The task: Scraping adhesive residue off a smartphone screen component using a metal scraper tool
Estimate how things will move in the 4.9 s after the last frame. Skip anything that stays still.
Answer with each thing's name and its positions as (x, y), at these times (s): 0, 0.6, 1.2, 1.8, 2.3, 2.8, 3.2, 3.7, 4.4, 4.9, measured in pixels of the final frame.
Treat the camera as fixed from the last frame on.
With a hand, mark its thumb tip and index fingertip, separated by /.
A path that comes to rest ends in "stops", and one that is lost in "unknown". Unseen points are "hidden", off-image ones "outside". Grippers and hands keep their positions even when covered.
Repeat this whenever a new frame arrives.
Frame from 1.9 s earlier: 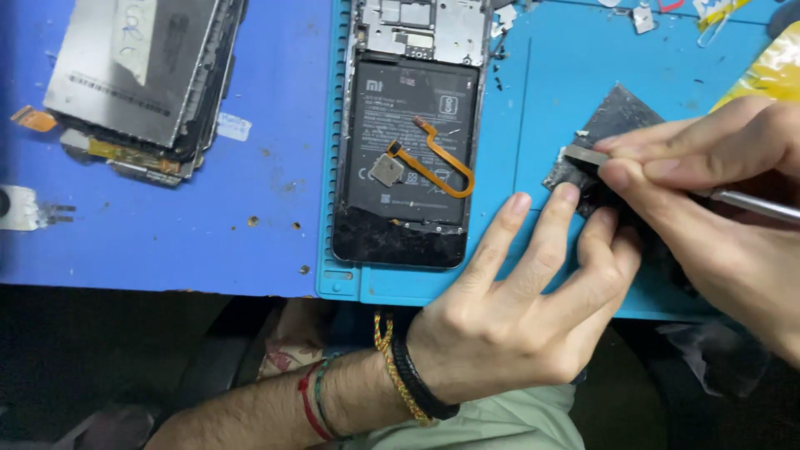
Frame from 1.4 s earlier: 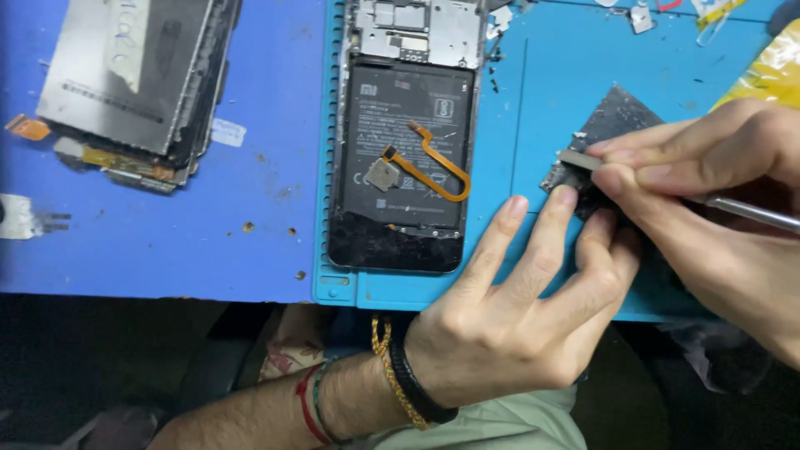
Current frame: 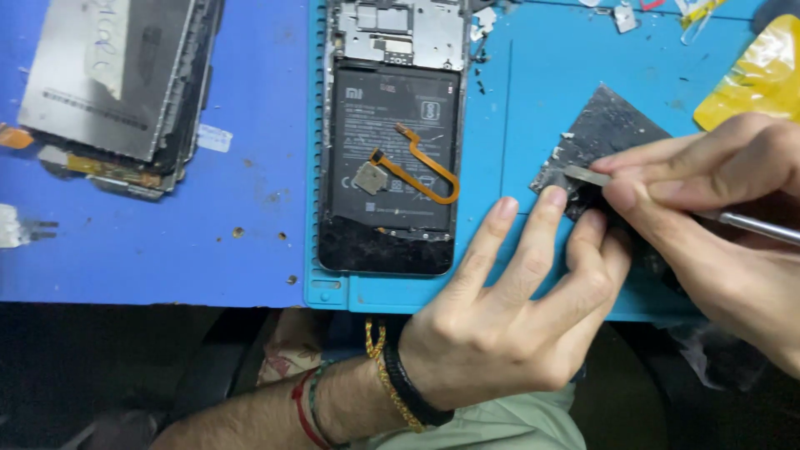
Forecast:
metal scraper tool: (698, 210) (683, 190) (682, 196) (691, 201) (690, 202) (697, 194) (691, 185) (737, 180) outside outside
left hand: (599, 282)/(623, 224) (592, 274)/(607, 226) (596, 287)/(625, 228) (589, 276)/(613, 223) (593, 278)/(617, 221) (594, 274)/(615, 225) (605, 281)/(627, 228) (616, 285)/(634, 239) (679, 314)/(689, 254) (727, 155)/(734, 148)
right hand: (606, 165)/(658, 197) (609, 144)/(624, 190) (598, 157)/(656, 188) (606, 156)/(613, 183) (609, 151)/(621, 190) (615, 141)/(639, 182) (605, 141)/(666, 176) (644, 127)/(708, 161) (769, 183)/(789, 211) outside

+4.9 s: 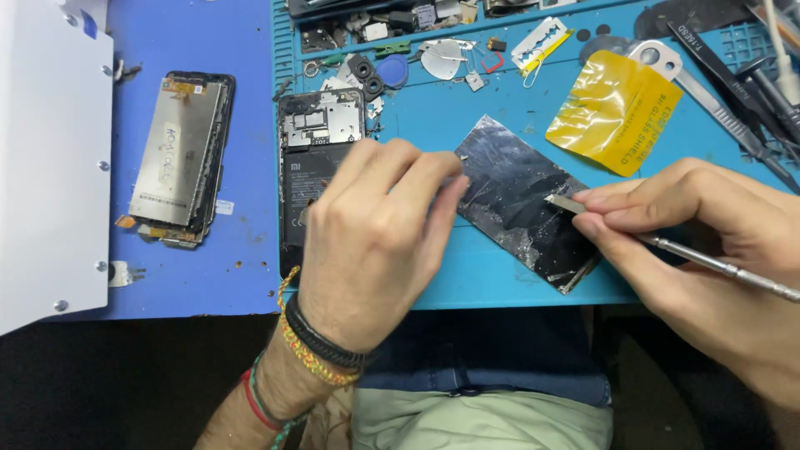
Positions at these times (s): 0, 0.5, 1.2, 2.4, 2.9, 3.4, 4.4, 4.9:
metal scraper tool: (669, 246) (697, 254) (777, 239) (702, 215) (686, 214) (684, 209) (664, 204) (602, 188)
left hand: (466, 177)/(459, 173) (435, 149)/(449, 163) (581, 237)/(576, 235) (278, 352)/(284, 341) (415, 425)/(431, 418) (533, 330)/(444, 172) (526, 334)/(484, 249) (451, 250)/(463, 225)
right hand: (577, 213)/(622, 234) (582, 213)/(631, 229) (620, 230)/(652, 238) (615, 215)/(652, 219) (629, 208)/(663, 207) (648, 190)/(679, 186) (644, 184)/(648, 192) (567, 195)/(585, 189)

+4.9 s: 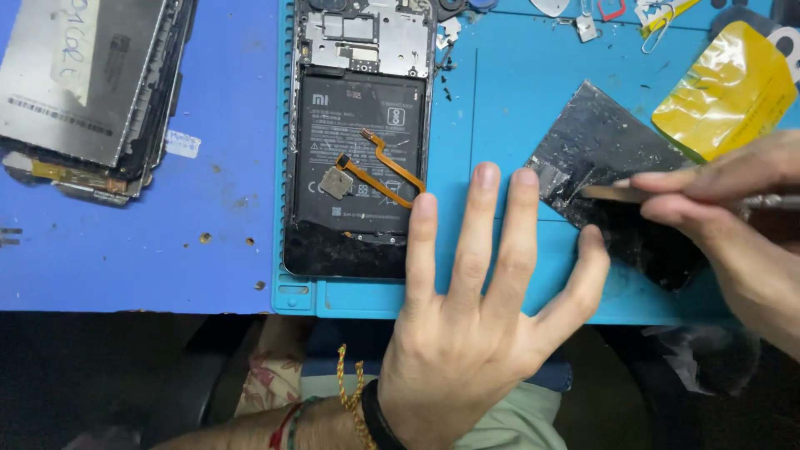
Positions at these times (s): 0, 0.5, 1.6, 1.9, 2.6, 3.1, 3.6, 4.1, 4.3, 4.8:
metal scraper tool: (719, 199) (690, 208) (675, 192) (675, 189) (671, 190) (670, 190) (665, 193) (666, 191) stops
left hand: (575, 261)/(596, 230) (558, 261)/(578, 225) (545, 238)/(560, 203) (565, 248)/(565, 214) (550, 252)/(559, 218) (552, 253)/(561, 216) (555, 252)/(563, 215) (558, 246)/(565, 218) stops
right hand: (665, 199)/(692, 196) (661, 203)/(681, 187) (663, 190)/(669, 181) (662, 181)/(668, 178) (654, 184)/(650, 183) (649, 180)/(645, 184) (643, 181)/(640, 181) (637, 181)/(639, 183) (644, 176)/(639, 179) (643, 182)/(643, 179)

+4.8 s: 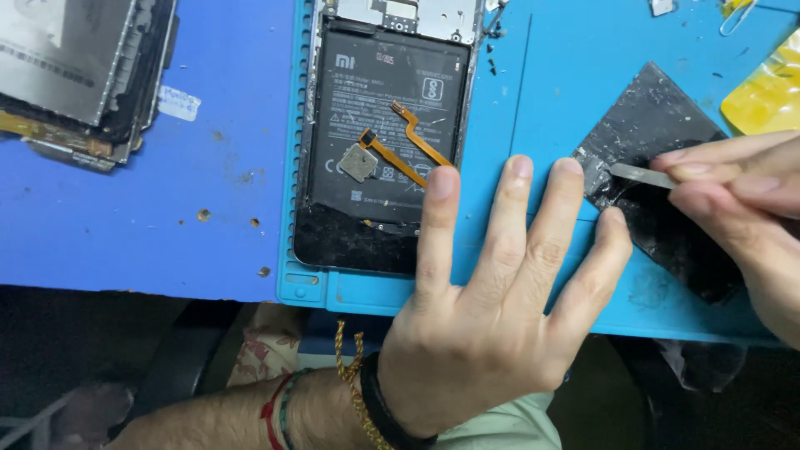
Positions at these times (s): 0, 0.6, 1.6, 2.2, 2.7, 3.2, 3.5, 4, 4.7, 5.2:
metal scraper tool: (722, 194) (713, 192) (717, 198) (725, 200) (720, 199) (722, 196) (719, 196) (722, 193) (725, 162) (720, 163)
right hand: (691, 180)/(690, 177) (675, 188)/(688, 186) (682, 190)/(685, 180) (680, 175)/(675, 182) (679, 176)/(678, 182) (674, 173)/(679, 176) (674, 171)/(678, 183) (678, 173)/(681, 176) (714, 143)/(707, 169) (710, 154)/(698, 172)

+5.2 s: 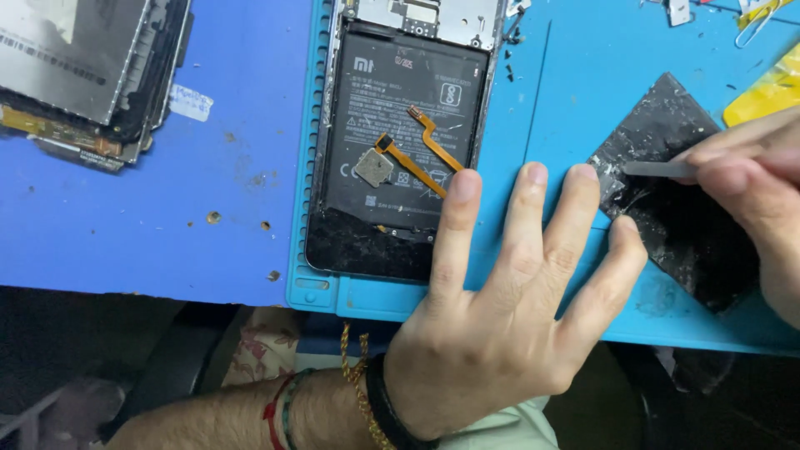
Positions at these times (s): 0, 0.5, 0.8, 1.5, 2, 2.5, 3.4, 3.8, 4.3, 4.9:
metal scraper tool: (725, 172) (727, 174) (736, 172) (735, 174) (734, 174) (734, 172) (733, 193) (725, 189) (717, 187) (735, 195)
left hand: (617, 247)/(628, 229) (623, 252)/(630, 227) (619, 248)/(627, 226) (623, 254)/(627, 231) (623, 254)/(630, 228) (618, 251)/(626, 229) (621, 257)/(631, 231) (618, 264)/(629, 228) (621, 266)/(630, 227) (624, 259)/(637, 231)
right hand: (716, 163)/(702, 181) (714, 166)/(740, 167) (722, 148)/(700, 175) (716, 157)/(740, 173) (722, 163)/(753, 163) (714, 154)/(718, 174) (679, 164)/(685, 180) (682, 174)/(704, 185) (670, 174)/(696, 183) (676, 176)/(700, 188)

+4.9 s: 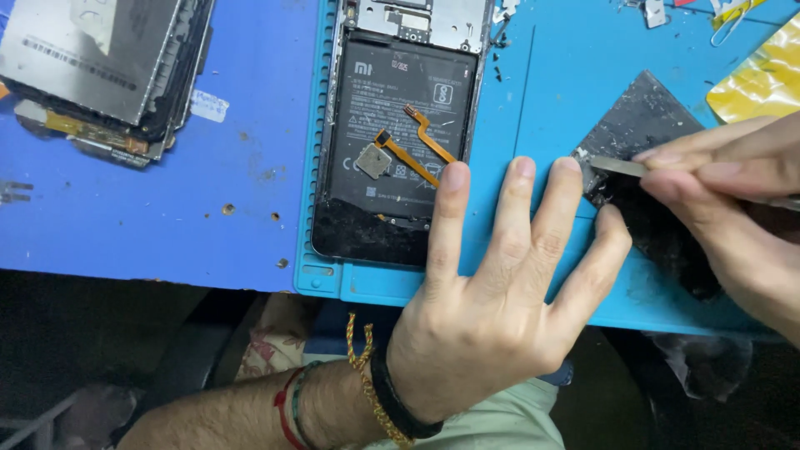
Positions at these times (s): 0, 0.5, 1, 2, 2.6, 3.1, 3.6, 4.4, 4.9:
metal scraper tool: (710, 186) (711, 189) (713, 193) (709, 198) (705, 199) (707, 187) (701, 193) (699, 191) (725, 153)
right hand: (655, 171)/(678, 181) (653, 170)/(673, 185) (641, 172)/(690, 187) (641, 175)/(690, 184) (649, 170)/(650, 174) (653, 165)/(644, 170) (648, 168)/(648, 169) (642, 156)/(644, 158) (681, 138)/(680, 136)

